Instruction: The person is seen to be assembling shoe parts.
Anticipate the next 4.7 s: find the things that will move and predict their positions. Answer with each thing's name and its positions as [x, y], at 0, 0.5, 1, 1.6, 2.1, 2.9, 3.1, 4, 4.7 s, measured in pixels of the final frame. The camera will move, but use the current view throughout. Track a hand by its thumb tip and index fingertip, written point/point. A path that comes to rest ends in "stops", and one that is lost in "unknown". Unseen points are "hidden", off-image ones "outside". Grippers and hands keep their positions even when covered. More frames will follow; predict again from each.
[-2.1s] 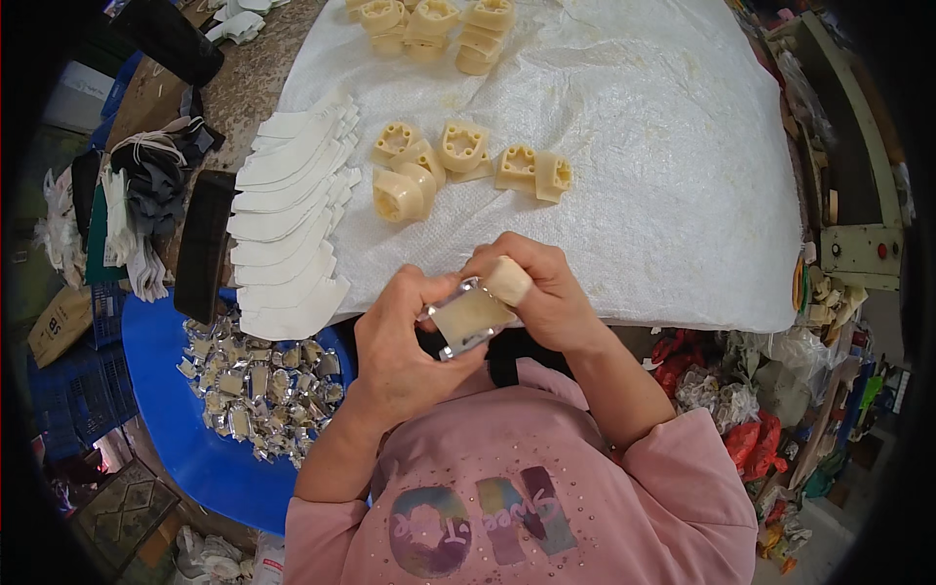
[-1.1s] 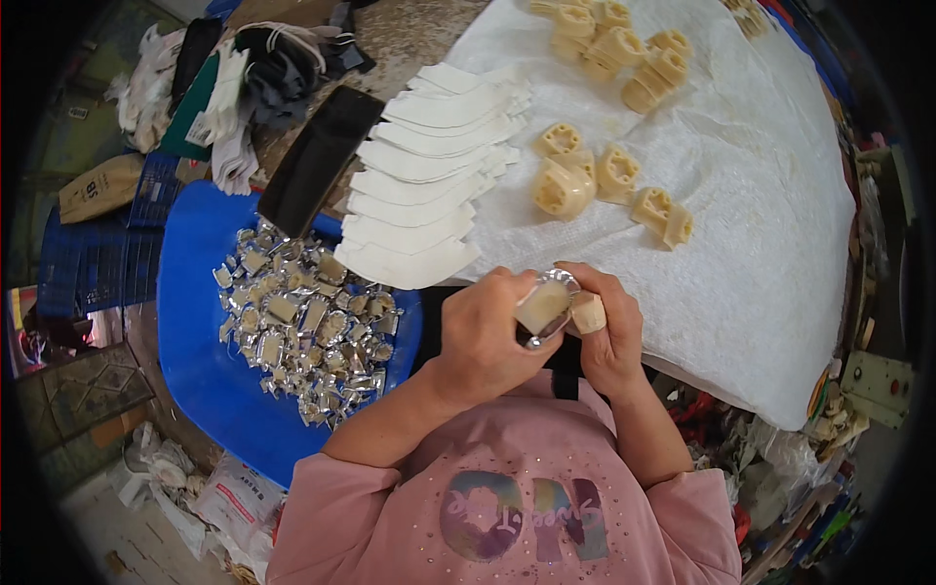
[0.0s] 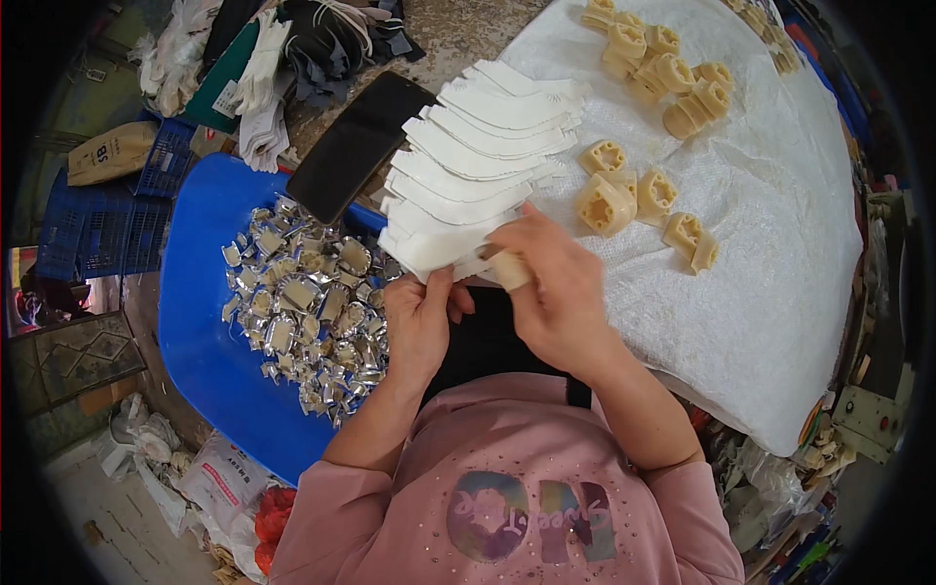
beige plastic shoe heel: [702, 252] [702, 252] [711, 252] [635, 312] [624, 322] [611, 302] [611, 305] [597, 341] [622, 357]
white and silver strip: [456, 269] [568, 288] [601, 269] [598, 275] [597, 282] [600, 297] hidden hidden [655, 330]
left hand: [445, 257]/[469, 281] [533, 330]/[552, 334] [580, 274]/[604, 260] [582, 289]/[616, 265] [578, 303]/[615, 276] [575, 299]/[586, 288] [591, 312]/[602, 290] [611, 348]/[597, 343] [606, 364]/[622, 362]
right hand: [507, 268]/[499, 241] [605, 339]/[615, 328] [708, 283]/[719, 248] [630, 319]/[665, 301] [630, 326]/[658, 318] [623, 339]/[627, 323] [615, 343]/[622, 336] [608, 360]/[601, 347] [666, 343]/[648, 316]

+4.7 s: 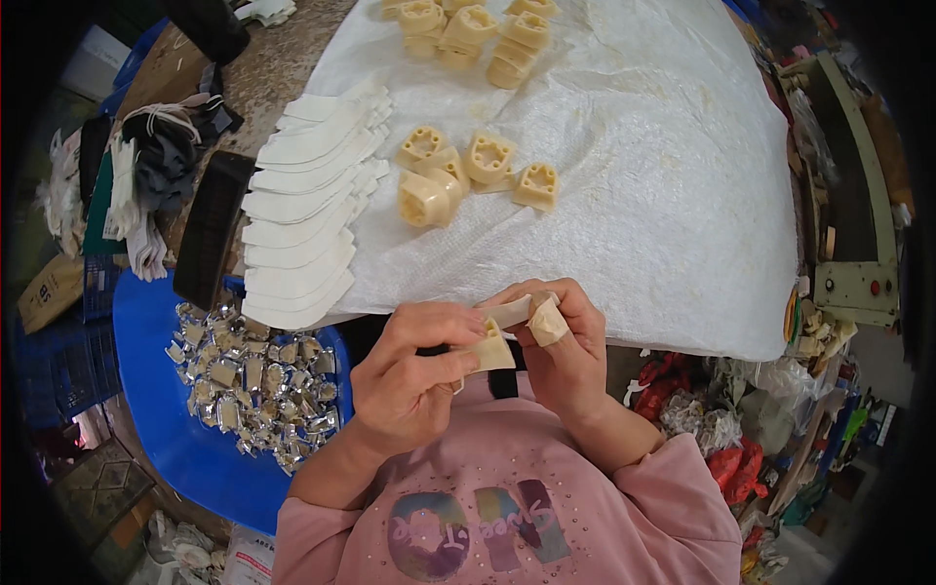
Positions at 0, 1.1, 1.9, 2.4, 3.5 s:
beige plastic shoe heel: [487, 348] [482, 354] [487, 308] [488, 307] [491, 361]
white and silver strip: [505, 312] hidden [472, 303] [508, 312] [494, 380]
left hand: [477, 359]/[476, 358] [474, 352]/[473, 359] [481, 318]/[477, 307] [489, 327]/[482, 323] [473, 355]/[470, 258]
right hand: [541, 315]/[513, 292] [496, 362]/[477, 302] [495, 313]/[497, 293] [528, 315]/[515, 282] [470, 324]/[462, 332]

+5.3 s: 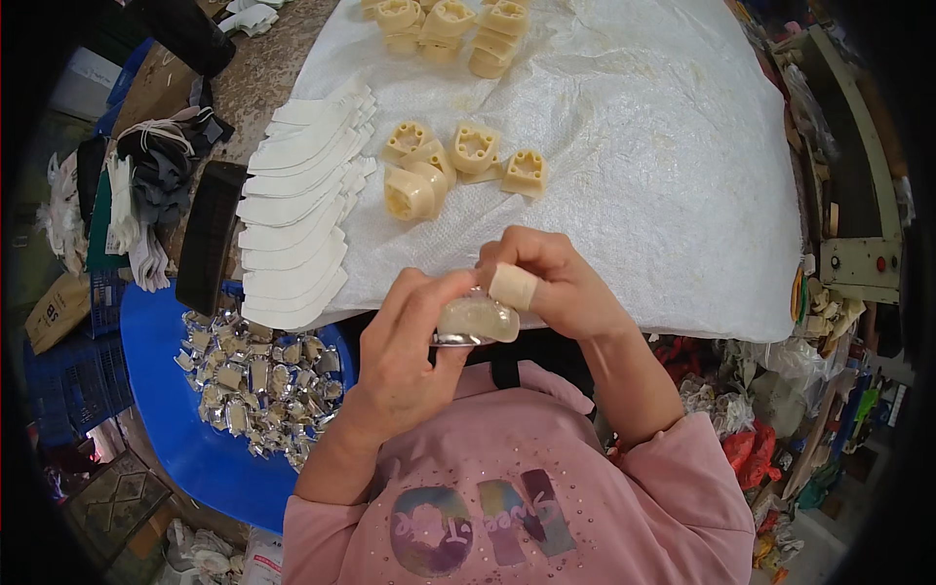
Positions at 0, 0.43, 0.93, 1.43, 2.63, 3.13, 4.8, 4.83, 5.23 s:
beige plastic shoe heel: [475, 319] [463, 315] [459, 302] [402, 311] hidden hidden hidden hidden hidden
white and silver strip: [459, 339] [475, 282] [469, 271] [419, 289] hidden hidden hidden hidden hidden
white and silver strip: hidden hidden hidden hidden [284, 123] hidden [277, 143] [277, 143] [286, 137]
fanned stack of white strips: [300, 208] [300, 208] [300, 208] [300, 208] [305, 207] [324, 233] stops
left hand: [467, 326]/[460, 271] [486, 331]/[454, 282] [492, 309]/[444, 279] [431, 319]/[376, 284] [318, 232]/[301, 192] [333, 255]/[322, 220] [315, 247]/[298, 218] stops
right hand: [489, 276]/[491, 292] [497, 274]/[481, 276] [497, 270]/[469, 266] [436, 300]/[426, 263] [333, 144]/[316, 136] [304, 160]/[285, 157] [327, 175]/[316, 169] [326, 179]/[315, 173] [323, 186]/[314, 175]

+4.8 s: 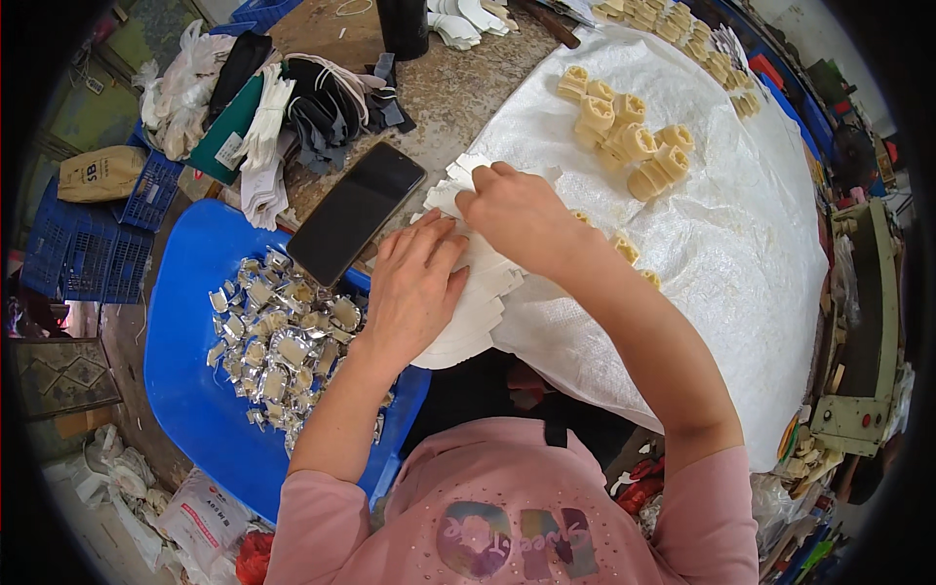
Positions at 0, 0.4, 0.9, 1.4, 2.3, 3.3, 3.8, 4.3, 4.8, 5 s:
beige plastic shoe heel: [649, 279] [649, 279] [649, 279] [649, 279] [607, 373] [593, 360] [588, 353] [581, 382] [570, 362] [557, 351]
white and silver strip: [468, 167] [475, 165] [672, 166] [557, 319] [572, 338] [574, 348] [576, 369] [579, 384] [562, 391] [595, 334]
left hand: [458, 273]/[460, 241] [463, 272]/[464, 242] [446, 268]/[455, 235] [530, 314]/[557, 302] [555, 346]/[587, 327] [546, 350]/[558, 336] [569, 368]/[583, 346] [583, 389]/[576, 374] [553, 369]/[569, 371] [536, 361]/[552, 364]
right hand: [493, 220]/[485, 210] [485, 224]/[480, 210] [682, 192]/[682, 189] [578, 381]/[581, 359] [601, 373]/[629, 363] [597, 381]/[610, 367] [591, 380]/[597, 365] [584, 398]/[586, 385] [580, 389]/[591, 374] [577, 394]/[596, 371]

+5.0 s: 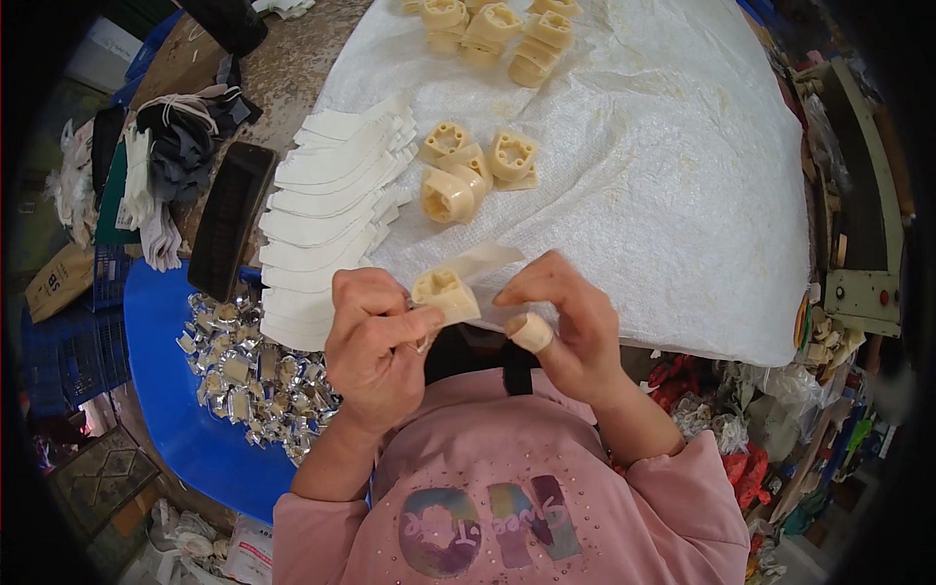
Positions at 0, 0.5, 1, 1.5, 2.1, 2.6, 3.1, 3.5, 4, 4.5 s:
beige plastic shoe heel: [445, 297] [493, 325] [486, 316] [495, 312] [497, 304] [502, 306] [488, 315] [514, 350] [484, 312] [477, 287]
white and silver strip: [480, 263] [507, 308] [519, 316] [505, 306] [474, 298] [483, 297] [483, 288] [514, 366] [485, 301] [470, 274]
left hand: [431, 313]/[435, 317] [475, 340]/[478, 337] [468, 334]/[463, 337] [482, 326]/[472, 324] [489, 308]/[483, 295] [495, 329]/[493, 327] [483, 322]/[495, 258] [485, 342]/[496, 256] [465, 303]/[460, 242] [495, 338]/[449, 224]
right hand: [494, 340]/[505, 307] [543, 312]/[509, 302] [526, 297]/[503, 271] [496, 305]/[479, 262] [504, 303]/[503, 284] [515, 325]/[494, 262] [489, 348]/[494, 283] [499, 316]/[492, 320] [499, 318]/[467, 273] [508, 286]/[499, 240]

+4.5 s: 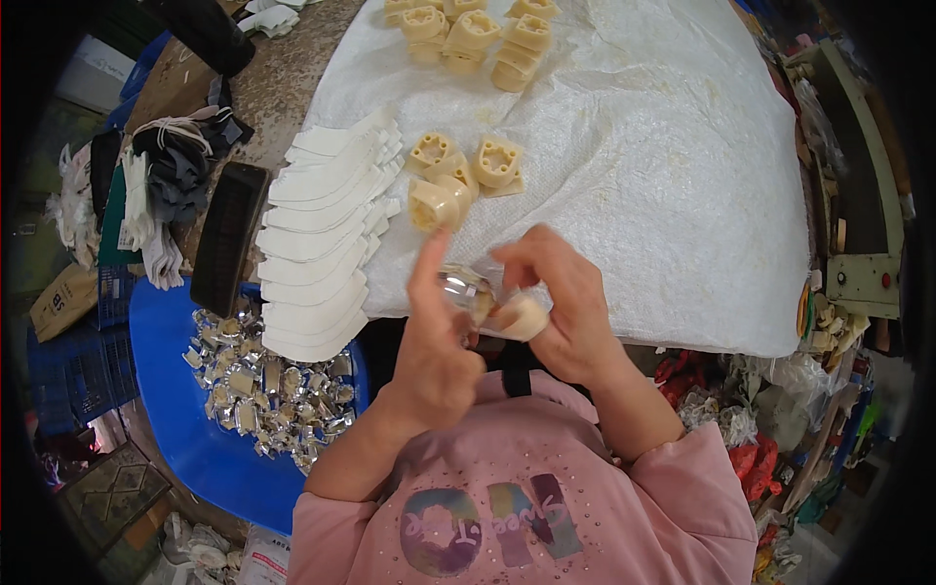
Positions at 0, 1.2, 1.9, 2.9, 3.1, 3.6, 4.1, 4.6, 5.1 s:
beige plastic shoe heel: [465, 295] [484, 320] [450, 305] hidden hidden hidden hidden hidden hidden
white and silver strip: [458, 282] [485, 286] [460, 273] hidden hidden hidden hidden hidden hidden
white and silver strip: [342, 136] [342, 136] [342, 136] [342, 136] [342, 136] [335, 132] [335, 136] [317, 119] [379, 152]
fanned stack of white strips: [322, 237] [322, 237] [322, 237] [322, 237] [322, 237] [314, 229] [310, 233] [281, 226] [284, 232]
left hand: [482, 345]/[437, 234] [510, 324]/[467, 296] [469, 307]/[423, 290] [325, 265]/[316, 221] [382, 237]/[378, 189] [392, 240]/[378, 190] [388, 245]/[380, 200] [366, 243]/[366, 202] [381, 251]/[371, 194]
right hand: [496, 292]/[486, 247] [504, 291]/[475, 277] [490, 288]/[472, 253] [423, 117]/[389, 116] [401, 127]/[380, 130] [371, 125]/[364, 124] [403, 127]/[371, 130] [362, 132]/[345, 126] [472, 121]/[451, 105]

